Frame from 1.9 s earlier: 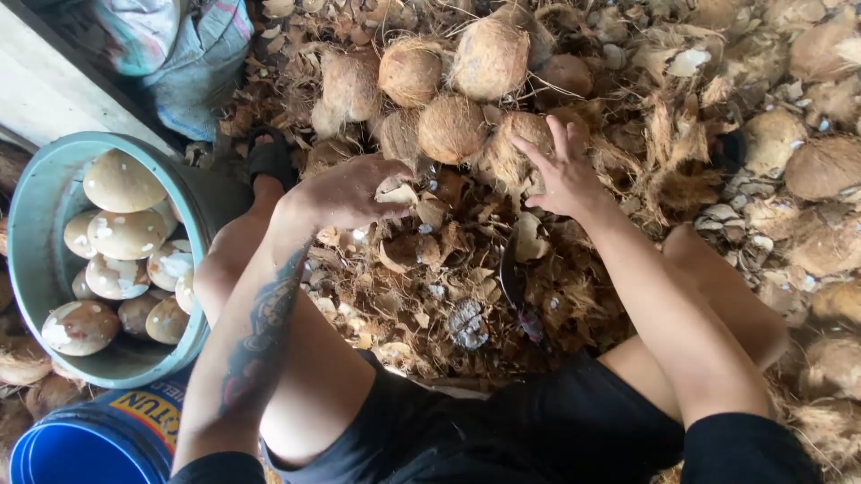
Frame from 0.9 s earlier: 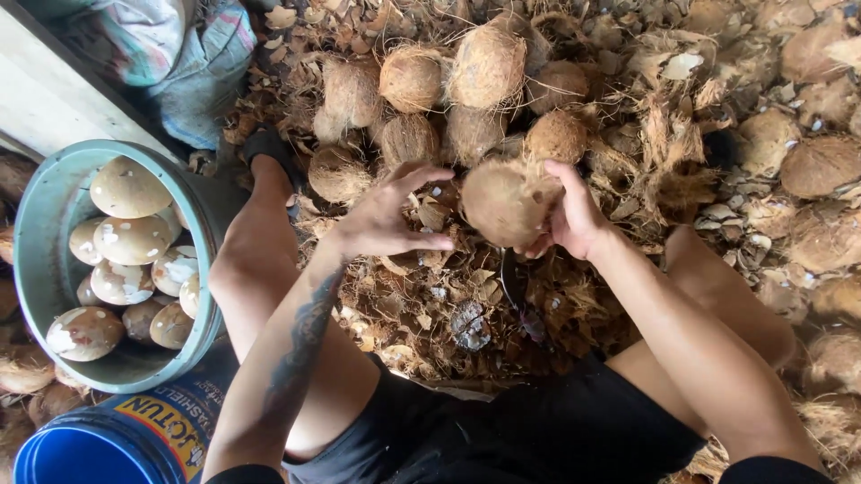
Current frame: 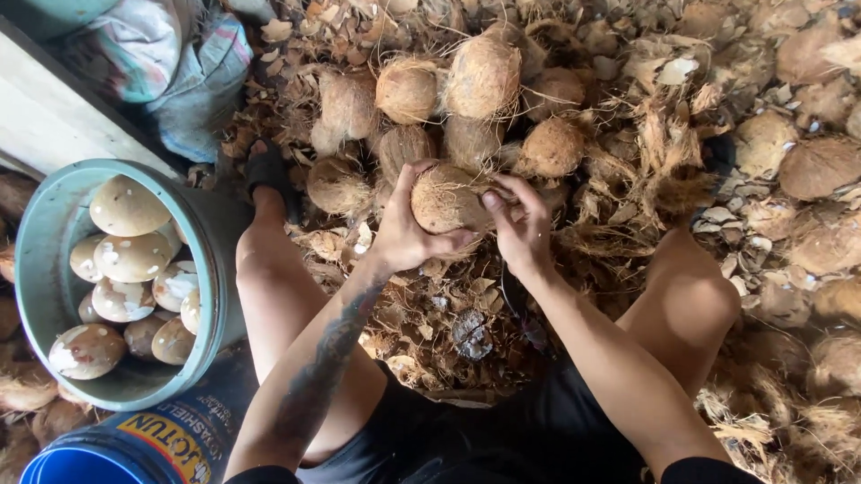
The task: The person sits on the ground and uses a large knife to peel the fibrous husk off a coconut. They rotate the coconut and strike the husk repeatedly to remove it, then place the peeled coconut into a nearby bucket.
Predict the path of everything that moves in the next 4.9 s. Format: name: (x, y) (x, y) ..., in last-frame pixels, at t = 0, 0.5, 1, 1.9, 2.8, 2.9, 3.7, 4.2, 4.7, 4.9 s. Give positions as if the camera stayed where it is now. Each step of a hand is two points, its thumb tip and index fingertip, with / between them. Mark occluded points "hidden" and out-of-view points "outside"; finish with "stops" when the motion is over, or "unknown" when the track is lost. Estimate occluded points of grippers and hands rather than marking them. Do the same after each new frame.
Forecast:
brown coconut: (448, 200) (456, 226) (423, 206) (484, 220) (481, 215) (476, 212) (483, 228) (477, 234) (490, 224) (485, 232)
tuft of coconut husk: hidden hidden hidden hidden hidden hidden (525, 182) (497, 178) (521, 156) (502, 159)
left hand: (470, 242)/(442, 162) (480, 263)/(454, 184) (447, 239)/(412, 161) (517, 250)/(480, 179) (511, 245)/(464, 176) (500, 246)/(459, 172) (492, 238)/(470, 178) (509, 251)/(484, 208) (502, 257)/(489, 185) (508, 251)/(487, 201)
right hand: (478, 193)/(480, 182) (527, 153)/(517, 167) (578, 244)/(602, 233) (505, 181)/(505, 172) (523, 157)/(514, 179) (533, 162)/(522, 178) (539, 161)/(532, 176) (480, 198)/(494, 216) (496, 194)/(512, 205) (486, 177)/(502, 206)

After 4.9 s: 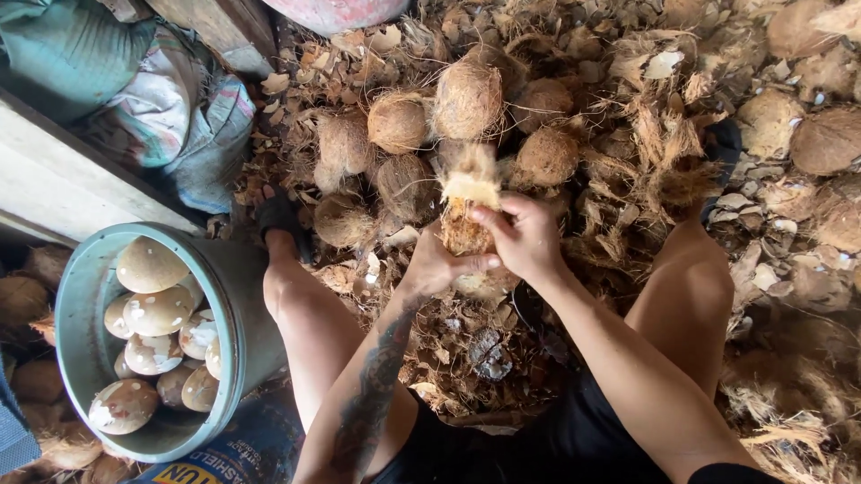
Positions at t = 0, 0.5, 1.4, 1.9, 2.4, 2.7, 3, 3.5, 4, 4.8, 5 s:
brown coconut: (476, 249) (490, 262) (478, 309) (460, 275) (454, 234) (463, 233) (480, 251) (479, 250) (462, 241) (469, 253) (472, 253)
tuft of coconut husk: (471, 179) (497, 189) (625, 151) (598, 234) stops
left hand: (502, 265)/(477, 217) (502, 277)/(490, 216) (491, 325)/(491, 274) (473, 279)/(461, 234) (487, 270)/(443, 196) (495, 268)/(451, 196) (504, 288)/(472, 204) (494, 287)/(469, 213) (498, 274)/(456, 207) (496, 290)/(465, 216) (498, 290)/(465, 214)
right hand: (469, 195)/(489, 221) (517, 182)/(515, 198) (622, 172)/(630, 178) (495, 215)/(496, 227) (480, 223)/(485, 191) (461, 245)/(476, 198) (529, 179)/(545, 178) (512, 199)/(511, 197) (475, 248)/(476, 220) (501, 211)/(512, 211) (515, 203)/(524, 201)

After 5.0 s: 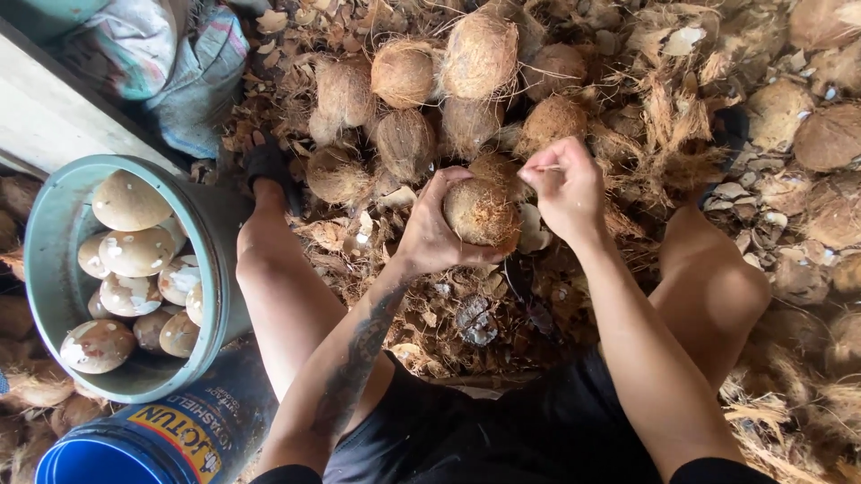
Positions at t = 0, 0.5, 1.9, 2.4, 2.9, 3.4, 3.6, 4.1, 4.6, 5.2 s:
brown coconut: (480, 214) (473, 207) (400, 218) (421, 230) (426, 244) (424, 251) (427, 253) (435, 256) (430, 249) (425, 246)
large curved knife: (518, 281) (518, 281) (512, 272) (548, 256) (507, 287) (483, 290) (484, 297) (471, 305) (461, 295) (470, 281)
left hand: (503, 253)/(477, 173) (493, 246)/(470, 168) (359, 194)/(387, 188) (374, 209)/(413, 196) (400, 219)/(425, 217) (401, 222)/(425, 222) (411, 227)/(430, 221) (418, 229)/(436, 226) (413, 221)/(429, 218) (393, 226)/(425, 221)
right hand: (527, 167)/(537, 165) (493, 198)/(496, 192) (519, 309)/(534, 315) (511, 320)/(520, 311) (470, 346)/(480, 354) (466, 354)/(474, 368) (472, 366)/(477, 368) (468, 360)/(470, 363) (463, 353)/(470, 358) (450, 340)/(444, 328)

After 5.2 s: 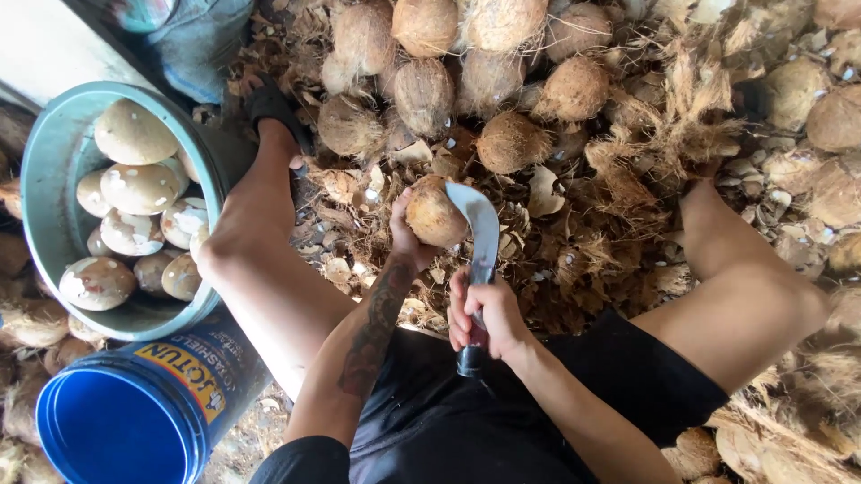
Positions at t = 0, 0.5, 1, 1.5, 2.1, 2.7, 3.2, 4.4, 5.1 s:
large curved knife: (482, 249) (490, 276) (601, 266) (505, 256) (489, 268) (488, 256) (500, 265) (488, 257) (488, 263)
left hand: (404, 188)/(437, 185) (407, 182)/(438, 186) (409, 187)/(439, 189) (396, 178)/(434, 175) (400, 184)/(432, 179) (399, 188)/(433, 175) (429, 202)/(443, 191) (415, 195)/(445, 187) (412, 196)/(439, 189)
right hand: (463, 307)/(457, 294) (488, 302)/(492, 320) (517, 334)/(530, 330) (492, 320)/(494, 319) (489, 298)/(488, 310) (489, 312)/(493, 322) (494, 338)/(498, 336) (496, 321)/(498, 326) (494, 325)/(501, 327)

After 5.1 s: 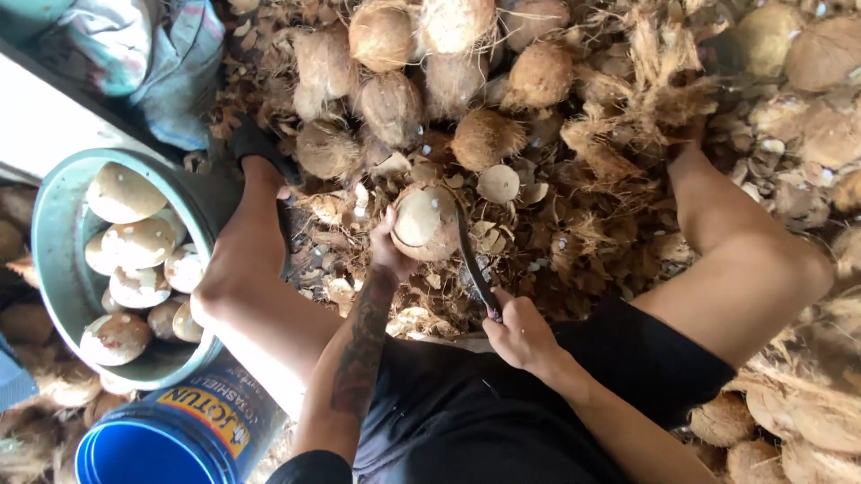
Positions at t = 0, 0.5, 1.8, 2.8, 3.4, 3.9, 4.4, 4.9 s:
large curved knife: (472, 262) (484, 264) (585, 284) (488, 248) (498, 257) (491, 248) (488, 271) (454, 257)
left hand: (389, 209)/(417, 197) (418, 206)/(429, 190) (395, 204)/(421, 193) (383, 202)/(423, 196) (381, 206)/(408, 195) (370, 202)/(392, 191) (366, 201)/(400, 190) (390, 206)/(406, 199)
right hand: (488, 323)/(495, 324) (465, 317)/(475, 323) (500, 376)/(516, 369) (484, 314)/(485, 318) (496, 303)/(493, 306) (487, 309)/(490, 311) (487, 323)/(493, 329) (457, 298)/(463, 309)

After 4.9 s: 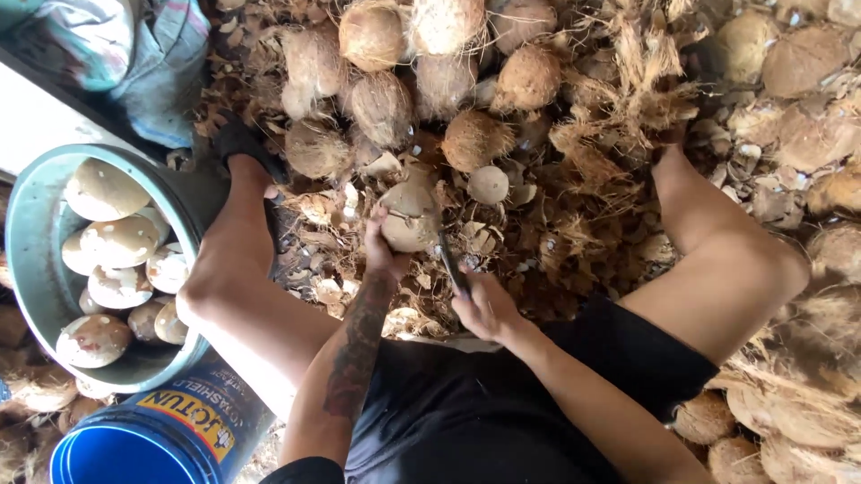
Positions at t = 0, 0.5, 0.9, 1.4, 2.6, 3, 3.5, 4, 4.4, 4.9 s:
brown coconut: (409, 218) (415, 215) (411, 221) (416, 218) (414, 230) (409, 220) (392, 215) (403, 222) (419, 216) (431, 232)
large curved knife: (448, 255) (463, 246) (445, 247) (514, 291) (558, 318) (452, 263) (596, 286) (492, 221) (516, 268) (487, 232)
left hand: (384, 203)/(400, 196) (389, 200)/(410, 194) (400, 213)/(408, 204) (406, 216)/(406, 202) (392, 208)/(415, 199) (370, 202)/(401, 187) (356, 207)/(377, 189) (372, 196)/(396, 191) (379, 196)/(413, 190) (393, 216)/(431, 179)
right hand: (451, 297)/(456, 308) (454, 312)/(459, 299) (457, 296)/(462, 303) (480, 318)/(493, 316) (486, 331)/(499, 329) (459, 329)/(461, 323) (471, 312)/(485, 320) (476, 289)/(478, 295) (487, 317)/(493, 323) (487, 288)/(489, 289)

